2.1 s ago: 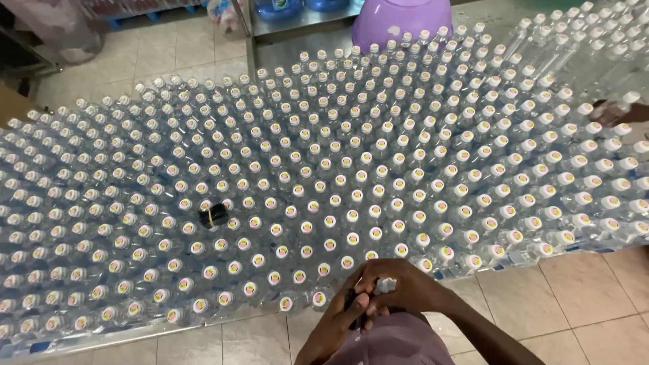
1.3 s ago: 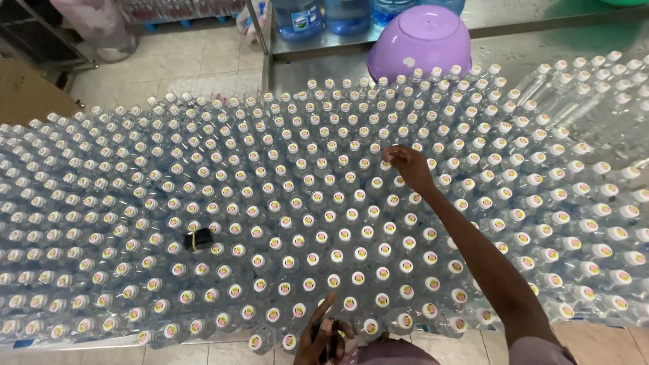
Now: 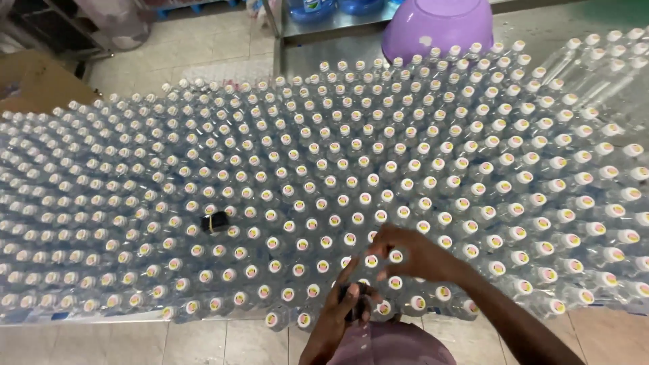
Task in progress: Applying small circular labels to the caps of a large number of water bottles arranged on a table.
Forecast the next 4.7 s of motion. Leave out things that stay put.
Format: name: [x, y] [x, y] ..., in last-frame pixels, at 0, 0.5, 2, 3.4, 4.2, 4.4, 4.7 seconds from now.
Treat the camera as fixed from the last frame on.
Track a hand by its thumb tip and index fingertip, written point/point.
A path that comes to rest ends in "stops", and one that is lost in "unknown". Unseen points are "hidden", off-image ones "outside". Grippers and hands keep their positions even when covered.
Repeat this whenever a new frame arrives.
dark stack of plastic cap seals: [355, 303] [363, 310] [334, 307] [344, 301] [373, 304] [364, 305] [339, 307]
left hand: [356, 285]/[356, 257] [373, 298]/[379, 268] [336, 286]/[343, 265] [345, 282]/[347, 258] [383, 293]/[386, 259] [373, 290]/[389, 268] [341, 288]/[347, 265]
right hand: [376, 278]/[369, 256] [375, 301]/[370, 289] [393, 168]/[383, 158] [394, 170]/[383, 157] [381, 297]/[376, 285] [378, 288]/[368, 277] [371, 221]/[365, 212]

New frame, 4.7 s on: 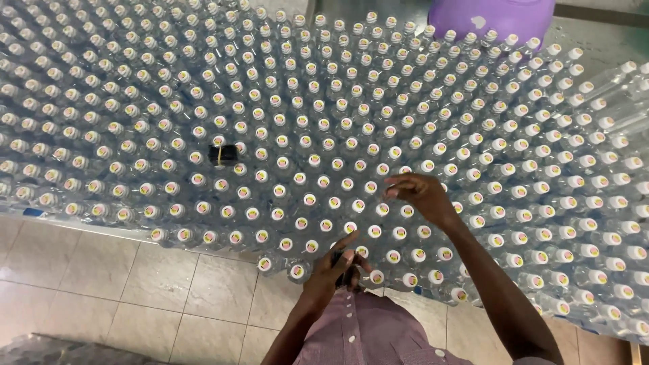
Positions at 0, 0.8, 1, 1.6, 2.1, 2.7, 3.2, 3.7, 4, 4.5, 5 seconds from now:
dark stack of plastic cap seals: [344, 269] [331, 274] [334, 273] [324, 271] [322, 267] [341, 272] [364, 270] [362, 288] [337, 286] [321, 286] [327, 283]
left hand: [351, 251]/[357, 231] [337, 254]/[346, 236] [338, 253]/[346, 236] [329, 251]/[338, 233] [328, 250]/[334, 231] [350, 253]/[355, 233] [372, 261]/[379, 258] [379, 278]/[390, 264] [347, 272]/[357, 251] [329, 270]/[337, 249] [335, 267]/[343, 246]
right hand: [391, 193]/[386, 183] [394, 157]/[399, 142] [395, 156]/[395, 141] [394, 159]/[392, 146] [396, 157]/[398, 142] [416, 150]/[408, 133] [377, 277]/[370, 256] [381, 278]/[380, 264] [390, 215]/[391, 205] [384, 167]/[384, 159] [385, 176]/[379, 157]

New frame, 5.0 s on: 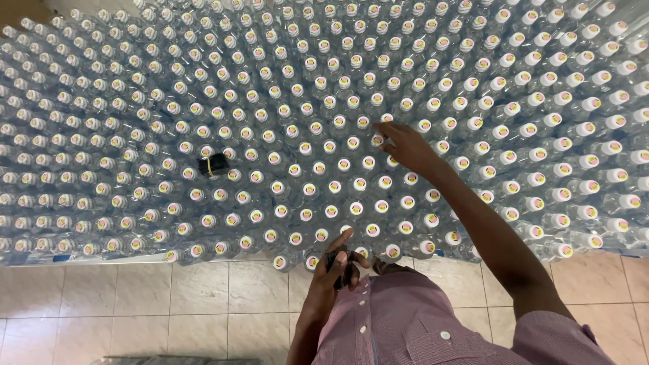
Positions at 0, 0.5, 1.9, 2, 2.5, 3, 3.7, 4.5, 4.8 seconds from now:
dark stack of plastic cap seals: [341, 270] [338, 269] [358, 265] [352, 264] [330, 267] [329, 266] [341, 259] [337, 265] [326, 265]
left hand: [344, 253]/[350, 229] [342, 254]/[349, 230] [368, 255]/[373, 228] [361, 250]/[367, 224] [335, 253]/[342, 226] [333, 252]/[340, 226] [344, 243]/[348, 218] [340, 248]/[349, 226] [329, 250]/[338, 225]
right hand: [382, 145]/[372, 127] [380, 149]/[370, 132] [374, 249]/[370, 241] [376, 230]/[374, 223] [370, 159]/[365, 148] [376, 166]/[373, 163] [371, 203]/[371, 186] [364, 206]/[360, 193] [358, 179]/[354, 171]

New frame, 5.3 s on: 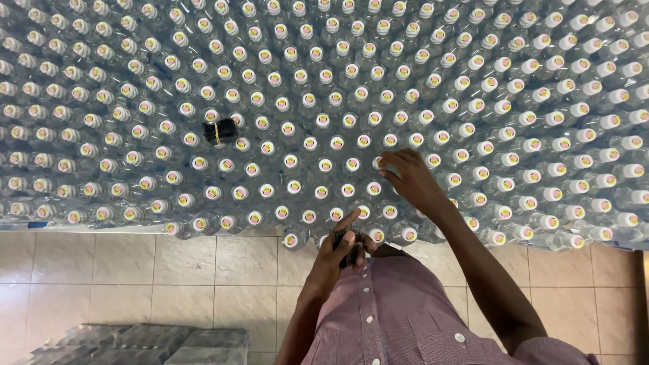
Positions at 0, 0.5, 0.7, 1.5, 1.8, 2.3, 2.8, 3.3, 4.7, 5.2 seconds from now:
dark stack of plastic cap seals: [347, 248] [354, 253] [364, 258] [346, 266] [344, 265] [342, 267] [350, 267] [350, 265] [341, 288] [353, 283]
left hand: [352, 234]/[359, 208] [359, 239]/[361, 212] [375, 257]/[378, 224] [352, 251]/[359, 224] [349, 249]/[357, 224] [349, 254]/[358, 228] [362, 255]/[364, 227] [362, 253]/[368, 230] [351, 276]/[357, 249] [364, 272]/[374, 251]
right hand: [381, 173]/[378, 165] [377, 223]/[377, 205] [377, 261]/[378, 246] [376, 183]/[370, 176] [378, 197]/[376, 188] [379, 196]/[375, 174] [366, 270]/[366, 247] [372, 251]/[368, 241] [358, 290]/[360, 264] [384, 266]/[384, 256]

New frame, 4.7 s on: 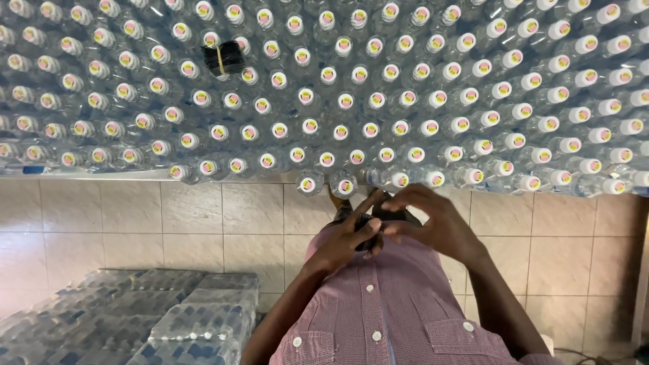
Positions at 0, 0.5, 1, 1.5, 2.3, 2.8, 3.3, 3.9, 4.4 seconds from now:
dark stack of plastic cap seals: [365, 232] [377, 227] [388, 213] [395, 211] [440, 244] [455, 253] [409, 248] [384, 221] [431, 219]
left hand: [378, 220]/[382, 192] [391, 215]/[400, 194] [400, 204]/[395, 175] [403, 203]/[397, 174] [464, 237]/[452, 199] [465, 242]/[459, 211] [414, 235]/[410, 202] [394, 209]/[397, 180] [442, 213]/[435, 179]
right hand: [385, 234]/[387, 208] [412, 210]/[412, 199] [409, 187]/[404, 178] [409, 186]/[406, 167] [446, 246]/[445, 231] [482, 218]/[479, 205] [435, 158]/[429, 149] [426, 163]/[415, 139] [442, 223]/[434, 201]

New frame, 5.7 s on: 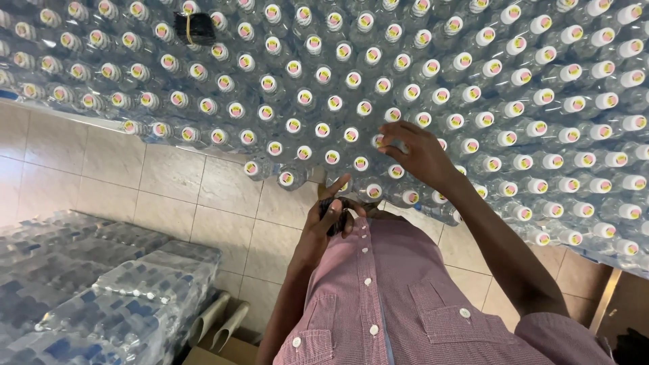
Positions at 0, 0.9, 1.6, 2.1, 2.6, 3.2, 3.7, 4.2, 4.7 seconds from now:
dark stack of plastic cap seals: [333, 216] [362, 206] [374, 207] [350, 208] [345, 207] [346, 207] [364, 232] [360, 202] [352, 199]
left hand: [336, 203]/[346, 177] [368, 193]/[372, 161] [382, 194]/[393, 169] [356, 194]/[367, 168] [351, 193]/[363, 168] [352, 192]/[366, 166] [381, 229]/[401, 203] [370, 186]/[388, 164] [355, 179]/[367, 159]
right hand: [382, 149]/[384, 143] [378, 201]/[379, 173] [398, 185]/[394, 171] [402, 109]/[397, 100] [399, 125]/[395, 108] [377, 191]/[381, 166] [380, 224]/[382, 214] [428, 117]/[426, 101] [416, 97]/[417, 79]

